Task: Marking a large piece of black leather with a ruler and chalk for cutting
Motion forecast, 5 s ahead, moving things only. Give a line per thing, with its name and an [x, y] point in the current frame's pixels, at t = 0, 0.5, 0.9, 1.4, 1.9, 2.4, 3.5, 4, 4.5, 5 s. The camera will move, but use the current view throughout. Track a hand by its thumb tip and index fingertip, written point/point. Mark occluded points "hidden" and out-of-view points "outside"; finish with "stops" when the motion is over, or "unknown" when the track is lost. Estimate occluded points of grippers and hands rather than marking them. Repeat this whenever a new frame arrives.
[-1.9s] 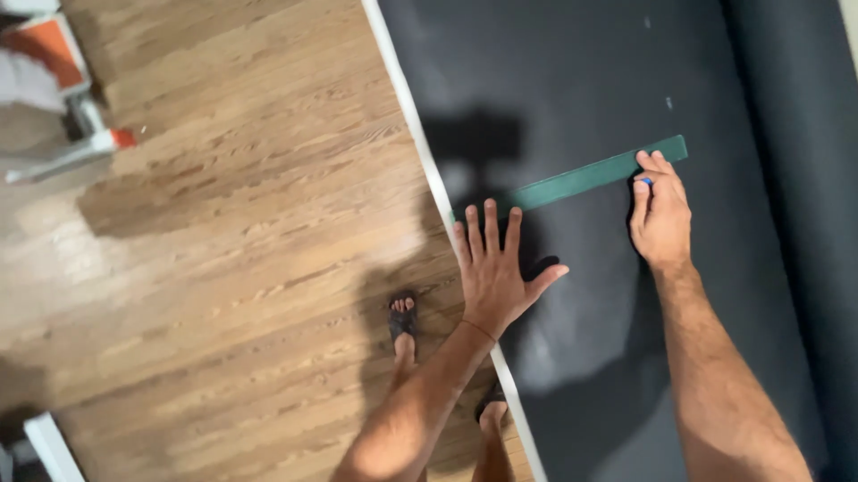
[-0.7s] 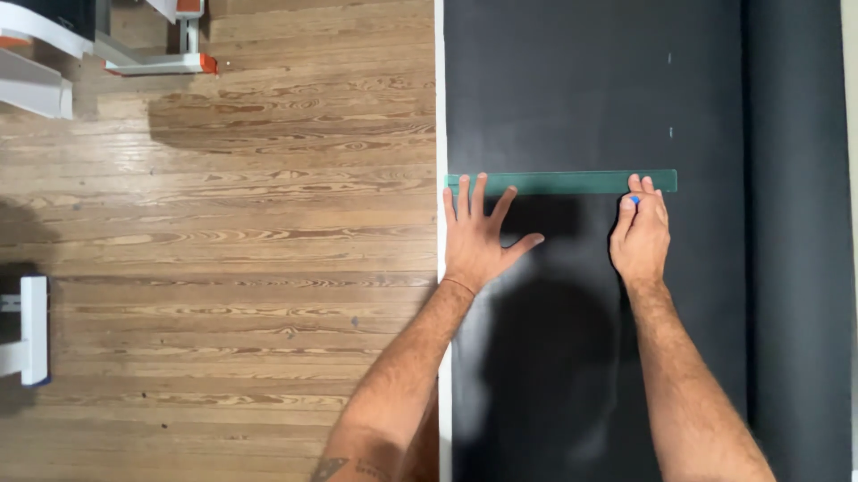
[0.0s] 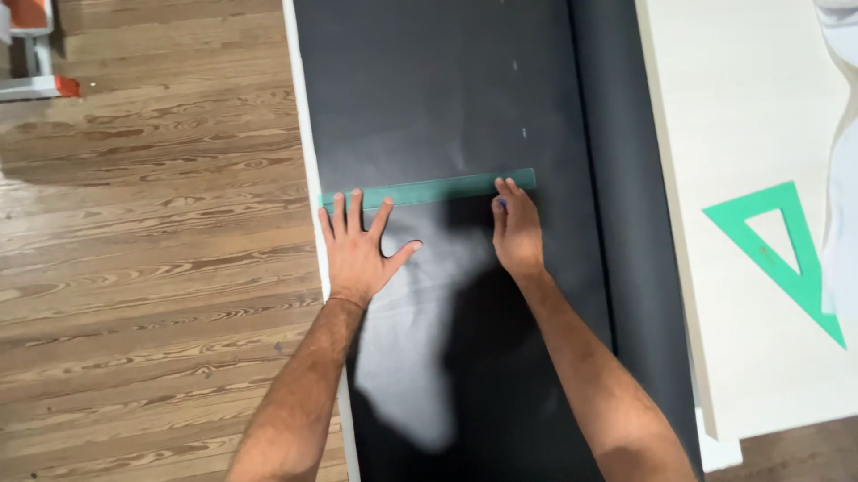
translucent green straight ruler: [428, 191] [436, 205] [439, 214] [442, 218] [432, 220] [431, 222] [432, 221] [434, 222] [440, 223] [448, 255]
small blue chalk: [501, 204] [504, 216] [508, 225] [509, 232] [553, 194] [553, 188] [550, 188] [552, 186] [546, 225] [549, 250]
left hand: [419, 245]/[390, 200] [419, 260]/[390, 217] [418, 264]/[392, 226] [417, 233]/[386, 227] [426, 225]/[382, 226] [427, 225]/[387, 234] [426, 224]/[383, 230] [428, 226]/[385, 232] [424, 256]/[384, 229] [424, 300]/[391, 267]
right hand: [496, 201]/[496, 188] [500, 216]/[500, 202] [502, 224]/[501, 221] [502, 227]/[502, 217] [555, 190]/[554, 189] [549, 191]/[548, 185] [542, 188]/[540, 184] [544, 187]/[542, 182] [538, 223]/[539, 220] [543, 250]/[544, 247]

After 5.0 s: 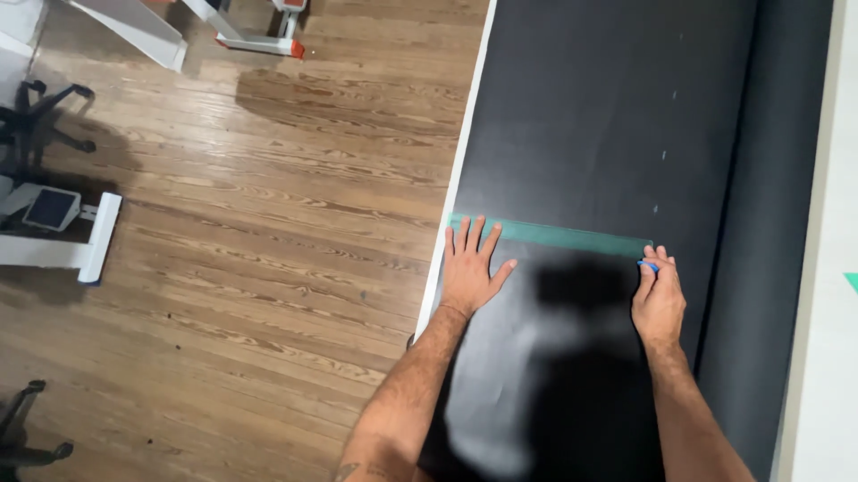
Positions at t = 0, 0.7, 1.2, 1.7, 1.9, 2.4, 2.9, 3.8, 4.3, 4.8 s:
translucent green straight ruler: [551, 236] [550, 247] [545, 247] [542, 247] [541, 246] [541, 247] [541, 247] [546, 267] [540, 318] [537, 328]
small blue chalk: [650, 265] [649, 283] [647, 284] [678, 267] [665, 258] [667, 259] [670, 250] [646, 308] [639, 369] [638, 378]
left hand: [517, 263]/[499, 227] [514, 273]/[499, 237] [530, 252]/[495, 234] [537, 250]/[492, 236] [536, 249]/[493, 233] [537, 251]/[494, 234] [537, 249]/[493, 233] [525, 277]/[492, 254] [510, 326]/[483, 300] [505, 335]/[479, 312]
right hand: [644, 263]/[645, 262] [642, 279]/[643, 278] [644, 279]/[643, 276] [675, 263]/[676, 260] [664, 255]/[663, 251] [662, 257]/[661, 254] [661, 248]/[660, 244] [637, 302]/[637, 302] [631, 364]/[629, 364] [628, 373]/[628, 373]

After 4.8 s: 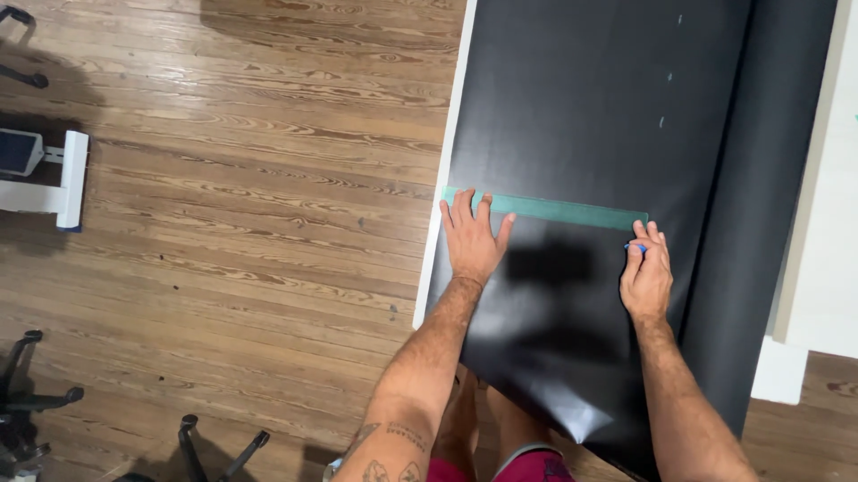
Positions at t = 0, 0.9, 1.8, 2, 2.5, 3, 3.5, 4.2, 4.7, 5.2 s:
translucent green straight ruler: [544, 209] [539, 211] [535, 209] [535, 208] [535, 208] [543, 222] [535, 266] [530, 280] [522, 278] [520, 275]
small blue chalk: [641, 248] [674, 217] [663, 199] [660, 210] [664, 202] [644, 260] [636, 301] [630, 320] [657, 285] [643, 282]
left hand: [514, 217]/[487, 197] [512, 216]/[489, 198] [513, 212]/[487, 196] [513, 212]/[487, 196] [513, 213]/[487, 195] [518, 246]/[487, 209] [503, 285]/[478, 253] [491, 284]/[470, 265] [514, 284]/[470, 262] [513, 281]/[469, 260]
right hand: [632, 244]/[631, 245] [673, 217]/[673, 215] [655, 196]/[653, 194] [652, 206]/[652, 204] [655, 199]/[655, 197] [636, 254]/[636, 254] [626, 294]/[626, 294] [620, 313]/[620, 312] [662, 285]/[656, 283] [642, 281]/[640, 278]

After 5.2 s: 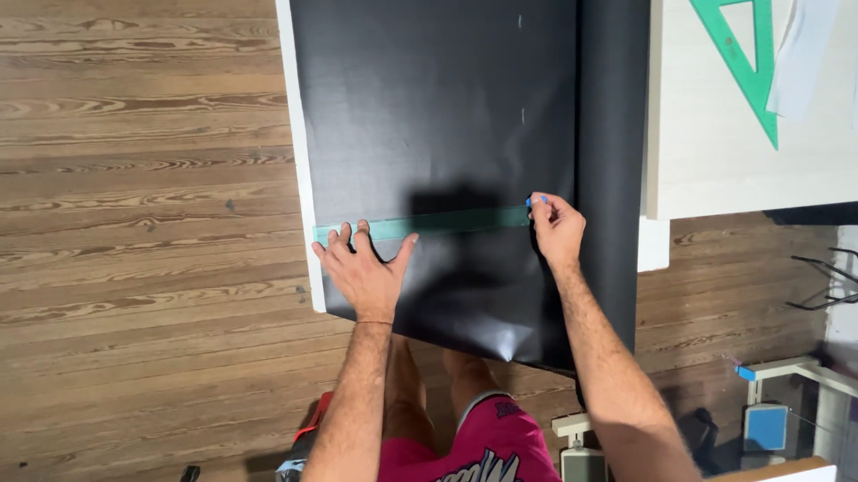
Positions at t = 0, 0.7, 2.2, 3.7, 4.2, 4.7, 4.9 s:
translucent green straight ruler: [421, 226] [420, 225] [434, 261] [432, 284] stops
small blue chalk: [536, 201] [535, 198] [536, 274] [539, 292] [542, 297] [536, 244] [536, 250]
left hand: [415, 234]/[363, 224] [415, 234]/[363, 224] [414, 275]/[366, 265] [413, 291]/[371, 287] stops
right hand: [535, 200]/[533, 197] [532, 198]/[530, 196] [527, 272]/[527, 271] [531, 289]/[529, 288] [533, 296]/[531, 294] [534, 242]/[533, 241] [533, 248]/[533, 246]

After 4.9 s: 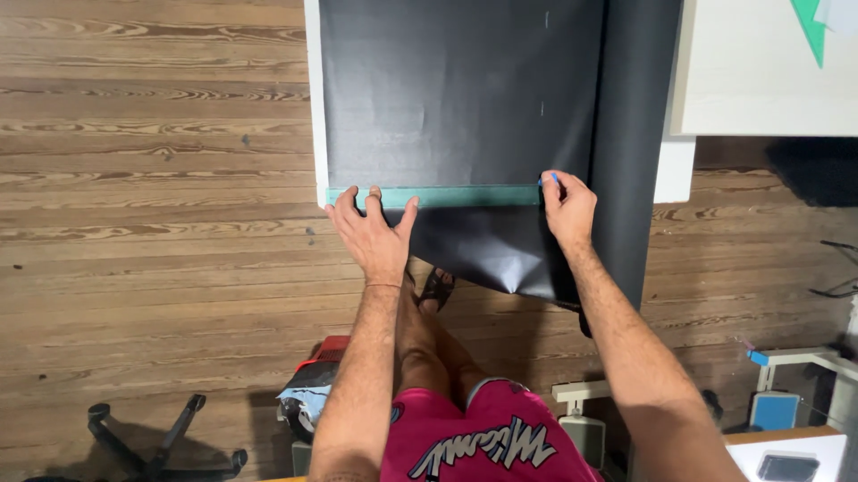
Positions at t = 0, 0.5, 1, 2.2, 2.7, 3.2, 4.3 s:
translucent green straight ruler: [434, 197] [432, 197] [432, 195] hidden hidden outside outside
small blue chalk: [548, 179] [553, 177] [552, 180] [392, 149] outside outside hidden
right hand: [546, 176]/[545, 175] [546, 176]/[546, 174] [551, 175]/[549, 173] [379, 148]/[373, 150] outside/[229, 11] outside outside

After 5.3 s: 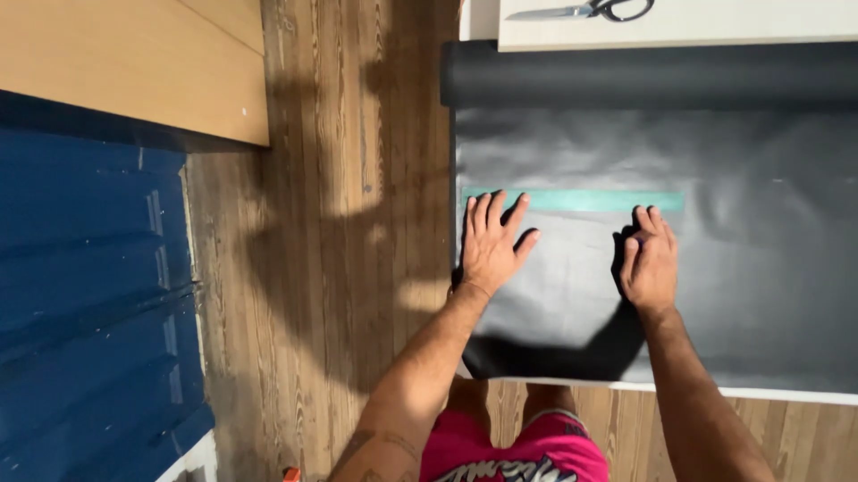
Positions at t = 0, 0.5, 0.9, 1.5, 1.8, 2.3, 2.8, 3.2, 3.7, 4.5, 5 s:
translucent green straight ruler: [574, 199] [574, 195] [571, 191] [569, 189] stops
small blue chalk: hidden hidden [641, 235] [639, 233] [654, 229] [663, 191] [651, 202] [652, 202] [650, 204] [632, 175] [561, 179]
right hand: [628, 238]/[631, 240] [630, 237]/[633, 238] [628, 235]/[631, 237] [627, 233]/[629, 234] [643, 226]/[643, 224] [662, 193]/[664, 185] [654, 204]/[653, 198] [652, 203]/[653, 198] [650, 205]/[651, 199] [635, 177]/[634, 171] [563, 180]/[560, 174]

